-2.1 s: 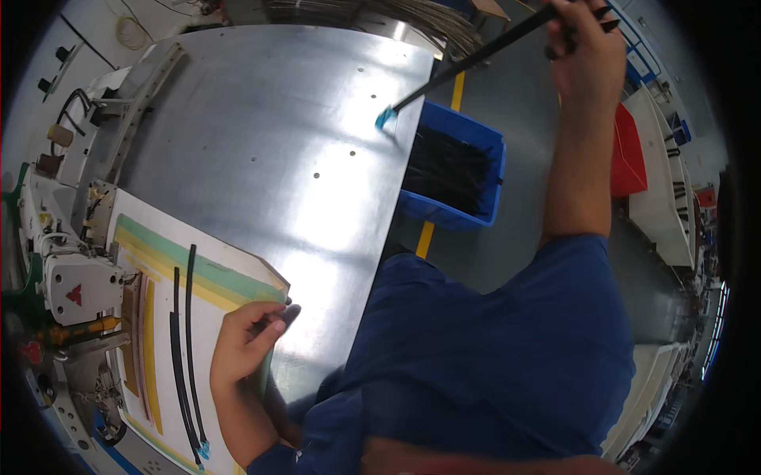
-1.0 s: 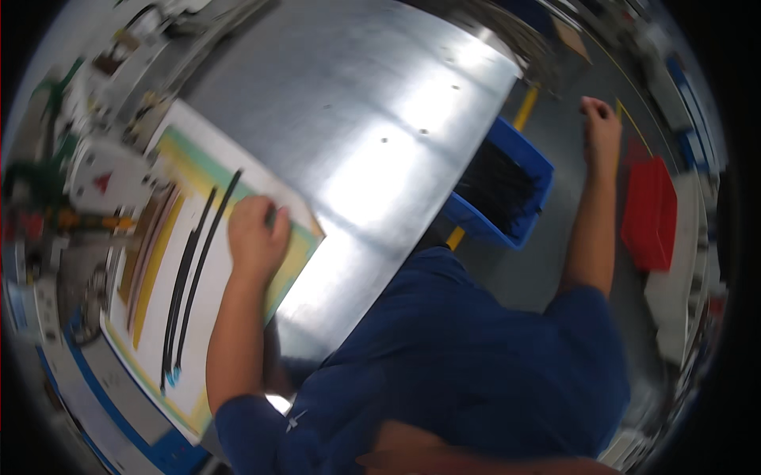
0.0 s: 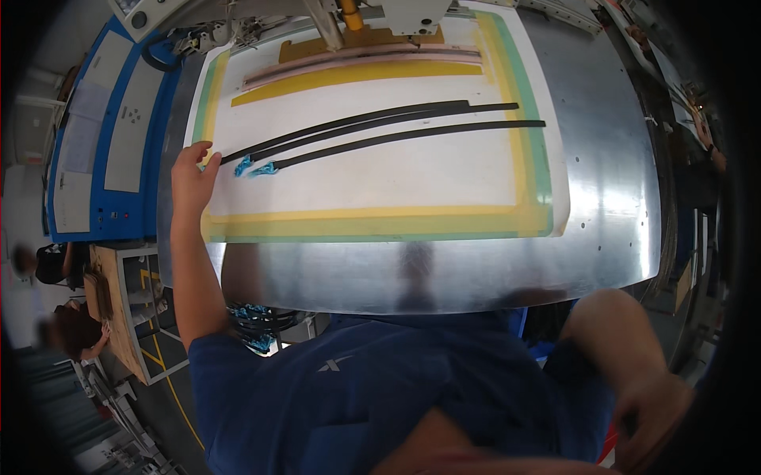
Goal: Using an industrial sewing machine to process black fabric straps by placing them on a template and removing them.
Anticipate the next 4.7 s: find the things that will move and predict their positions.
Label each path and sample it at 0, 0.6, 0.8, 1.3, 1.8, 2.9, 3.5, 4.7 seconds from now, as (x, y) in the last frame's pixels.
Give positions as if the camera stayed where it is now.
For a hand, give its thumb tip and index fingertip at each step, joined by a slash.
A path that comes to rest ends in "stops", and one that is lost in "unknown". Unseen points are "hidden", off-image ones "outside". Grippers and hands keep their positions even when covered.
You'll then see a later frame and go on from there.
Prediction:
black strap with blue clip: (339, 122) (367, 86) (387, 102) (419, 102) (419, 57) (415, 60) (427, 64) (393, 65)
black strap with blue clip: (404, 135) (415, 147) (388, 160) stops
black thread snips: hidden (396, 153) (354, 161) (345, 117) (346, 71) (339, 77) hidden hidden
left hand: (221, 155)/(213, 142) (260, 134)/(263, 133) (288, 121)/(291, 124) (314, 93)/(310, 71) (301, 86)/(306, 74) (293, 84)/(306, 74) (296, 89)/(310, 75) (283, 89)/(301, 74)

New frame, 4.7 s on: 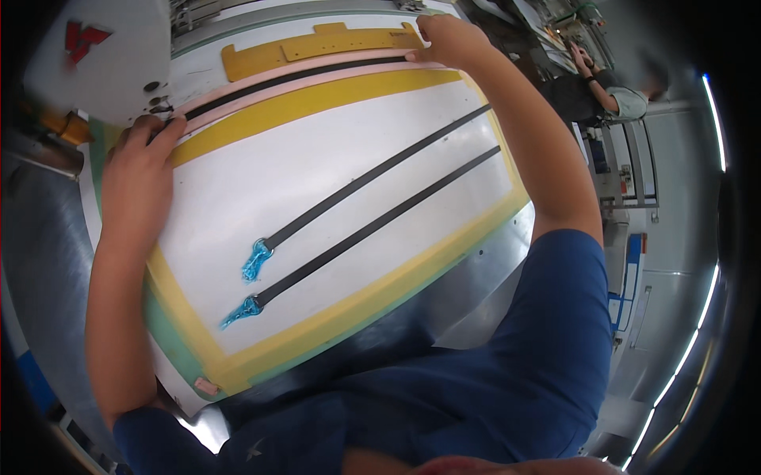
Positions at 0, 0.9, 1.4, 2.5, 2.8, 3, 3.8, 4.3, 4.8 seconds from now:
black strap with blue clip: (291, 76) (316, 75) (315, 72) (313, 70) (312, 71) (310, 71) (311, 71) (317, 69) (329, 68)
black thread snips: hidden hidden (239, 114) (227, 131) (228, 132) (228, 133) (227, 138) (222, 135) (218, 137)
left hand: (153, 155)/(175, 121) (179, 145)/(192, 112) (184, 168)/(173, 162) (196, 159)/(172, 126) (200, 160)/(172, 125) (202, 160)/(172, 125) (203, 163)/(172, 126) (203, 160)/(175, 124) (202, 159)/(187, 120)
right hand: (413, 56)/(430, 37) (458, 71)/(454, 65) (229, 121)/(232, 106) (234, 125)/(220, 111) (236, 123)/(223, 111) (237, 122)/(224, 110) (233, 126)/(222, 108) (234, 123)/(223, 108) (239, 122)/(228, 107)

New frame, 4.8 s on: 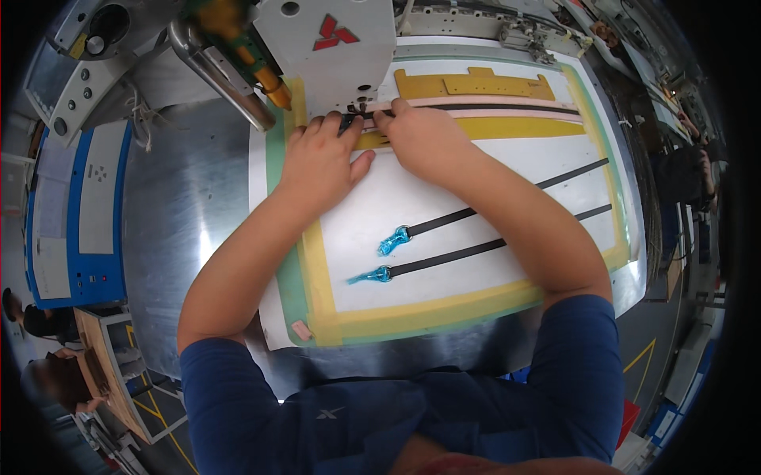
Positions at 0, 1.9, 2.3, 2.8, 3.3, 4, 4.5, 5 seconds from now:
black strap with blue clip: (478, 107) (459, 102) (462, 103) (476, 103) (486, 103) (456, 105) stops
black thread snips: (383, 141) (511, 122) (503, 127) (527, 129) (556, 129) stops
left hand: (366, 155)/(359, 121) (430, 146)/(407, 112) (477, 153)/(447, 108) (499, 151)/(467, 110) (511, 148)/(477, 110) (539, 153)/(512, 112) (547, 151)/(531, 110) (543, 155)/(527, 110)
right hand: (402, 134)/(393, 120) (528, 122)/(507, 108) (519, 125)/(500, 111) (539, 125)/(521, 110) (564, 131)/(553, 118) (556, 132)/(548, 120) (562, 136)/(552, 123) (557, 133)/(548, 116)

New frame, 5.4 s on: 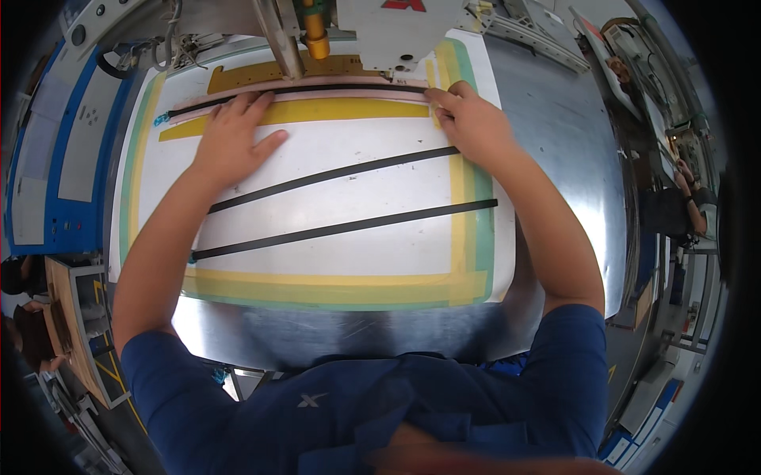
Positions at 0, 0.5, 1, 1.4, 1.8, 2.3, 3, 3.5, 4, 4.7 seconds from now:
black strap with blue clip: (297, 89) (294, 88) (294, 89) (288, 90) (287, 90) (299, 87) (301, 91) (314, 90) stops
black strap with blue clip: (327, 176) (327, 176) (327, 176) (327, 176) (327, 176) (327, 176) (297, 221) (258, 192) stops
black strap with blue clip: (339, 228) (339, 228) (339, 228) (339, 228) (339, 228) (339, 228) (343, 221) (309, 210) stops
black thread snips: (441, 110) (432, 98) (431, 84) (432, 104) (436, 104) (464, 110) (301, 229) (258, 89) (258, 112) (255, 112)
left hand: (279, 134)/(267, 94) (249, 133)/(243, 98) unknown
right hand: (443, 113)/(432, 95) (443, 108)/(432, 87) (435, 95)/(431, 78) (435, 111)/(428, 92) (439, 112)/(432, 94) (456, 119)/(449, 96) (295, 246)/(294, 217) (245, 99)/(257, 98) (260, 114)/(259, 102) (258, 117)/(254, 101)

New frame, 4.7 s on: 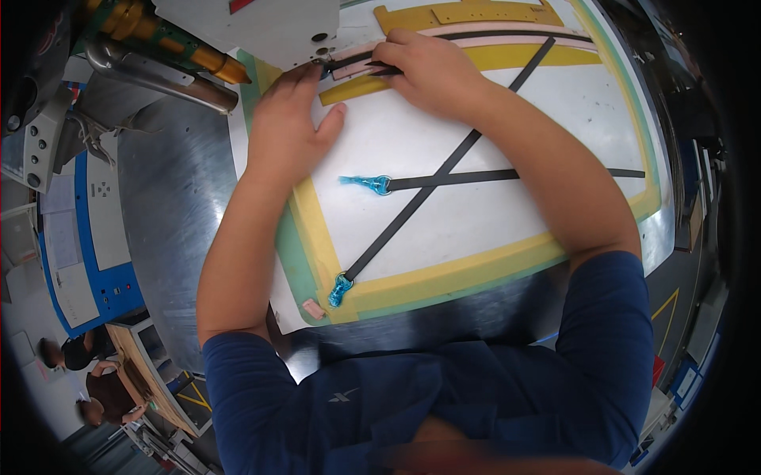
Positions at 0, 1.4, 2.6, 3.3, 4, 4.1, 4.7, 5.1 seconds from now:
black strap with blue clip: (464, 34) (457, 38) (459, 38) (469, 37) (459, 37) (441, 37) (450, 35) (454, 35)
black thread snips: (385, 70) (384, 74) (383, 73) (438, 59) (426, 64) (453, 57) (503, 50) (497, 52)
left hand: (333, 104)/(312, 69) (362, 103)/(326, 70) (367, 104)/(327, 68) (363, 100)/(339, 66) (405, 99)/(368, 62) (409, 98)/(372, 59) (442, 94)/(402, 48) (480, 92)/(433, 42)
right hand: (394, 75)/(379, 58) (392, 74)/(366, 59) (393, 72)/(366, 59) (450, 57)/(421, 47) (446, 58)/(415, 50) (469, 54)/(438, 44) (517, 49)/(489, 36) (515, 51)/(484, 38)

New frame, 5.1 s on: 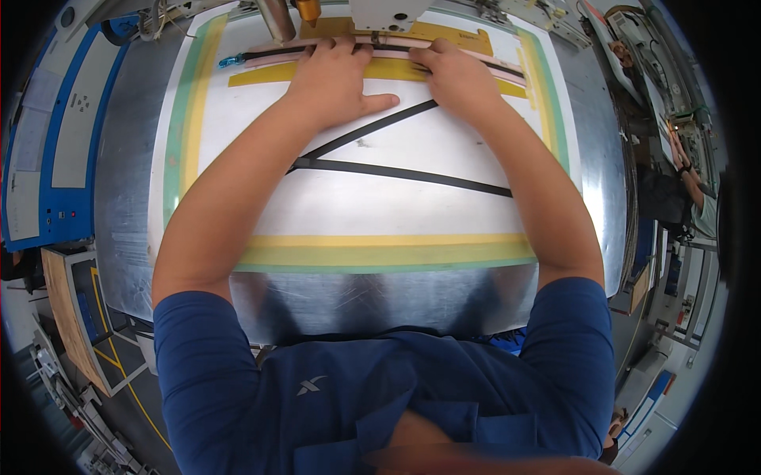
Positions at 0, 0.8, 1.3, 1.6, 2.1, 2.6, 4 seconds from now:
black strap with blue clip: (383, 47) (370, 47) (367, 47) (366, 47) (370, 49) (361, 48) (281, 121)
black thread snips: (422, 69) (502, 81) (510, 85) (502, 84) (495, 94) (498, 103) (496, 102)
left hand: (387, 99)/(362, 50) (414, 91)/(397, 51) (440, 89)/(421, 54) (449, 92)/(431, 58) (464, 97)/(451, 62) (456, 98)/(444, 61) (133, 221)/(141, 237)
right hand: (439, 71)/(415, 56) (511, 85)/(493, 68) (519, 89)/(501, 71) (511, 88)/(494, 70) (507, 96)/(487, 73) (506, 104)/(487, 82) (496, 110)/(491, 88)

